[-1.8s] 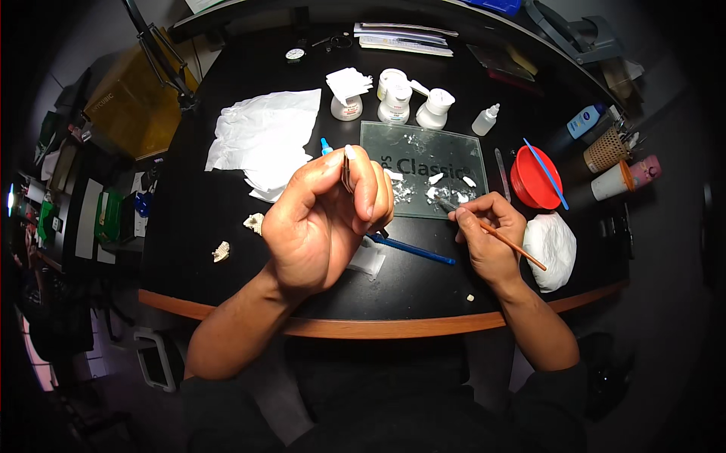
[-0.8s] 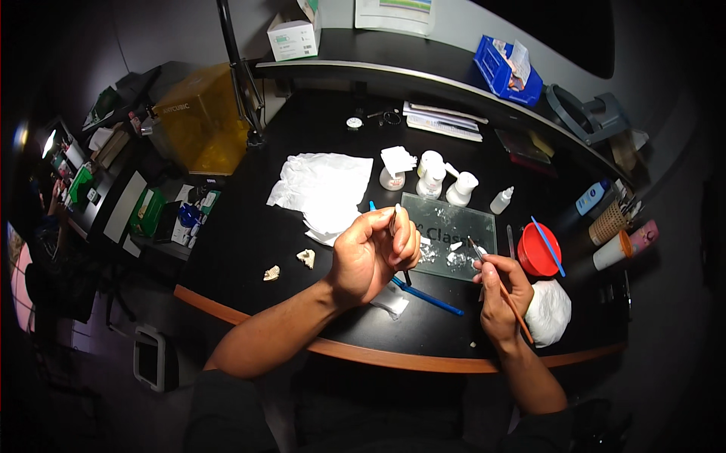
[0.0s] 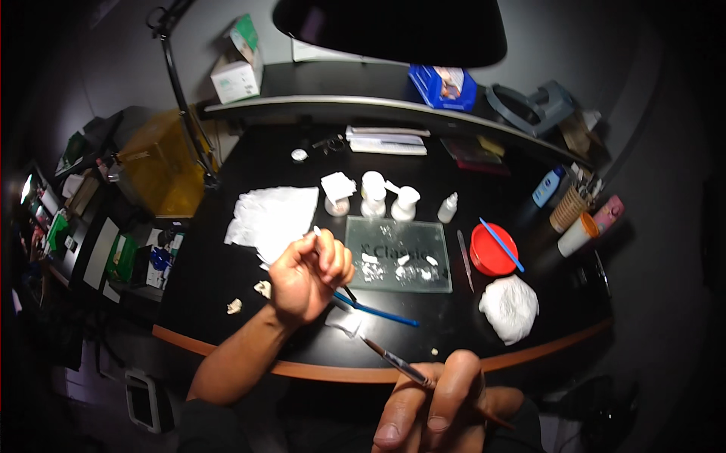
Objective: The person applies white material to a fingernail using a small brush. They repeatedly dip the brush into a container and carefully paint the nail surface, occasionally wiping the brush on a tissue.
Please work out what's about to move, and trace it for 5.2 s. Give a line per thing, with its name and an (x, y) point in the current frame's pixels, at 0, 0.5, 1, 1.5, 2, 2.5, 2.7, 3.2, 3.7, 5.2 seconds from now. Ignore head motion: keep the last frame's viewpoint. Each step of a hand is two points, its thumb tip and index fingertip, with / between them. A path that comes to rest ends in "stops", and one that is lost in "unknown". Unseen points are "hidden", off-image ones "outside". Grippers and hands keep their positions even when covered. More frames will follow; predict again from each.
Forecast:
small brush with orange wooden handle: (431, 384) (448, 342) (401, 321) (412, 313) (422, 318) (415, 317) stops
metal tweezers with small white dental piece: (329, 260) (339, 268) (339, 275) (360, 278) (368, 285) (366, 286) (373, 284) (374, 284) (374, 282) hidden
left hand: (308, 234)/(316, 268) (318, 240)/(328, 277) (321, 255)/(343, 294) (347, 255)/(380, 285) (367, 263)/(396, 280) (365, 263)/(395, 287) (370, 264)/(398, 288) stops
right hand: outside/(428, 405) (431, 417)/(425, 353) (385, 307)/(382, 282) (390, 302)/(401, 285) (406, 295)/(408, 289) (393, 297)/(401, 292) (392, 300)/(402, 296) (387, 302)/(401, 296) stops

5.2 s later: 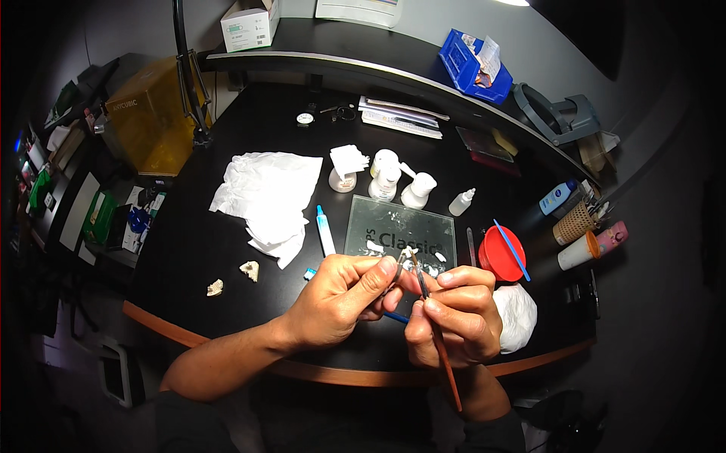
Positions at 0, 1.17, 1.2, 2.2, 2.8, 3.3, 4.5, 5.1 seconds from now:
small brush with orange wooden handle: (437, 330) (438, 330) (438, 330) (439, 331) (448, 323) (445, 330) (476, 270) (557, 249)
metal tweezers with small white dental piece: hidden hidden hidden (394, 276) (391, 271) (379, 278) (344, 260) (363, 231)
right hand: (406, 309)/(423, 304) (406, 310)/(426, 307) (407, 309)/(425, 306) (415, 307)/(428, 308) (423, 301)/(439, 296) (423, 306)/(443, 299) (458, 246)/(474, 241) (538, 237)/(538, 233)

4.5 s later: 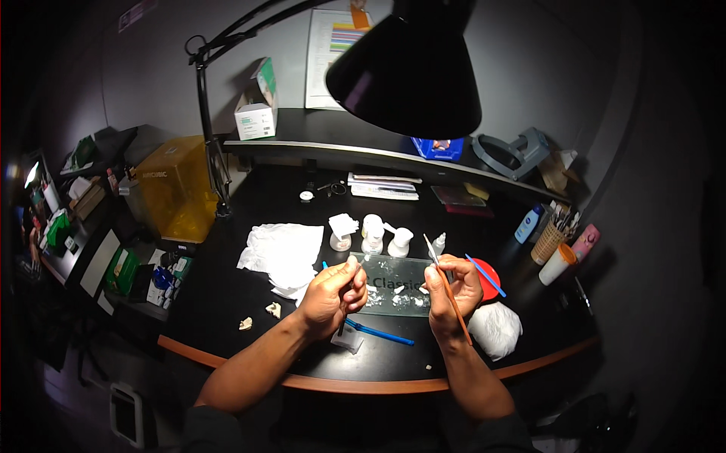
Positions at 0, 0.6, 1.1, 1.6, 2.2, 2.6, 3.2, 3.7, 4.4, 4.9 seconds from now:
small brush with orange wooden handle: (447, 289) (524, 265) (536, 302) (533, 323) (446, 302) (435, 327) (438, 330) (438, 330) (438, 330) (453, 315)
metal tweezers with small white dental piece: (346, 291) (358, 270) (353, 276) (355, 271) (372, 302) (372, 305) (374, 305) (375, 306) (375, 306) (378, 300)
left hand: (351, 255)/(354, 286) (355, 249)/(365, 278) (354, 262)/(364, 278) (352, 266)/(359, 283) (370, 284)/(392, 307) (371, 289)/(391, 317) (376, 291)/(398, 318) (377, 291)/(398, 319) (376, 291)/(397, 318) (376, 292)/(392, 316)
right hand: (430, 273)/(441, 267) (505, 259)/(505, 256) (516, 295)/(517, 292) (518, 316)/(514, 308) (424, 293)/(421, 283) (415, 312)/(422, 305) (412, 315)/(420, 310) (412, 315)/(420, 310) (412, 314)/(419, 310) (428, 304)/(432, 297)

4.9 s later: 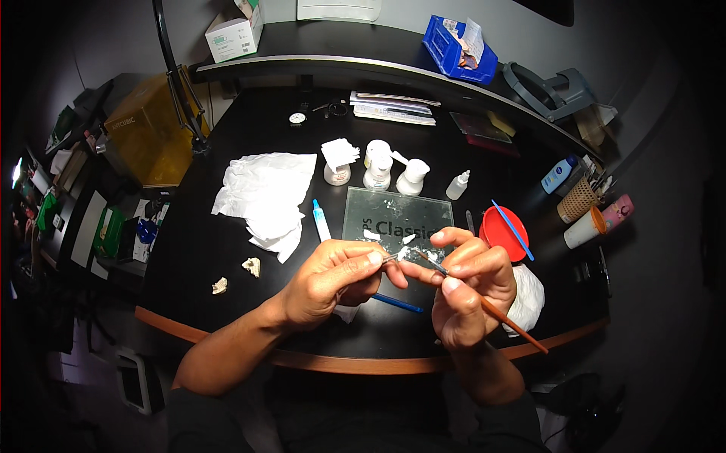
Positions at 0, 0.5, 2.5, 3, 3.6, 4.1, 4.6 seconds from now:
small brush with orange wooden handle: (482, 301) (479, 288) (474, 289) (475, 289) (469, 304) (469, 291) (478, 269)
metal tweezers with small white dental piece: (379, 264) (377, 260) (369, 267) (370, 268) (370, 270) (363, 271) (368, 266)
left hand: (377, 255)/(397, 285) (374, 252)/(394, 285) (371, 244)/(392, 289) (371, 243)/(392, 289) (365, 256)/(390, 293) (349, 259)/(369, 298) (362, 242)/(347, 290)
right hand: (449, 280)/(457, 270) (448, 275)/(454, 269) (442, 274)/(449, 268) (440, 273)/(449, 269) (437, 283)/(447, 275) (431, 275)/(441, 266) (449, 261)/(451, 257)

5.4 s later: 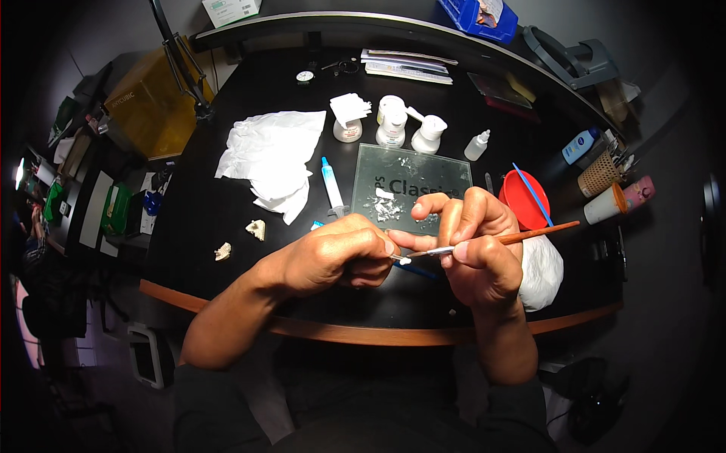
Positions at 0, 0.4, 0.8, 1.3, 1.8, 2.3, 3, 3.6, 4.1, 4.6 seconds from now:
small brush with orange wooden handle: (495, 241) (495, 241) (496, 241) (496, 241) (494, 241) (495, 242) (561, 254) (581, 263) (496, 233) (486, 244)
metal tweezers with small white dental piece: (389, 255) (390, 254) (389, 254) (388, 253) (389, 254) (388, 255) (370, 230) (368, 224) (344, 191) (352, 195)
left hand: (388, 244)/(352, 271) (390, 243)/(354, 271) (391, 243)/(354, 271) (390, 243)/(356, 273) (392, 243)/(355, 272) (391, 242)/(357, 272) (365, 216)/(333, 252) (358, 209)/(331, 248) (336, 176)/(312, 221) (335, 181)/(311, 231)
right hand: (460, 240)/(464, 237) (461, 239)/(462, 240) (460, 246)/(461, 242) (465, 249)/(464, 240) (460, 242)/(461, 239) (455, 249)/(456, 242) (534, 222)/(540, 214) (551, 247)/(554, 240) (457, 225)/(456, 216) (454, 233)/(454, 230)

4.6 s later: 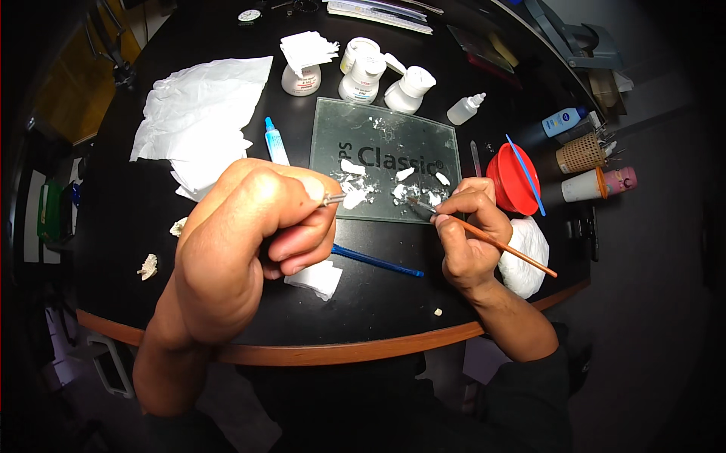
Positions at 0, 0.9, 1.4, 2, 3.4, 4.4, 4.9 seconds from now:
small brush with orange wooden handle: (482, 236) (501, 234) (507, 237) (458, 228) (446, 228) (506, 265) (516, 274)
metal tweezers with small white dental piece: (328, 199) (326, 205) (349, 200) (324, 154) (347, 178) (388, 271) (395, 277)
left hand: (299, 178)/(261, 263) (327, 178)/(290, 242) (344, 198)/(296, 238) (302, 159)/(280, 215) (327, 172)/(294, 233) (397, 254)/(352, 291) (406, 264)/(368, 292)
right hand: (443, 219)/(443, 216) (456, 217)/(454, 213) (466, 221)/(462, 216) (407, 215)/(410, 208) (395, 214)/(395, 201) (483, 262)/(475, 253) (487, 273)/(481, 266)

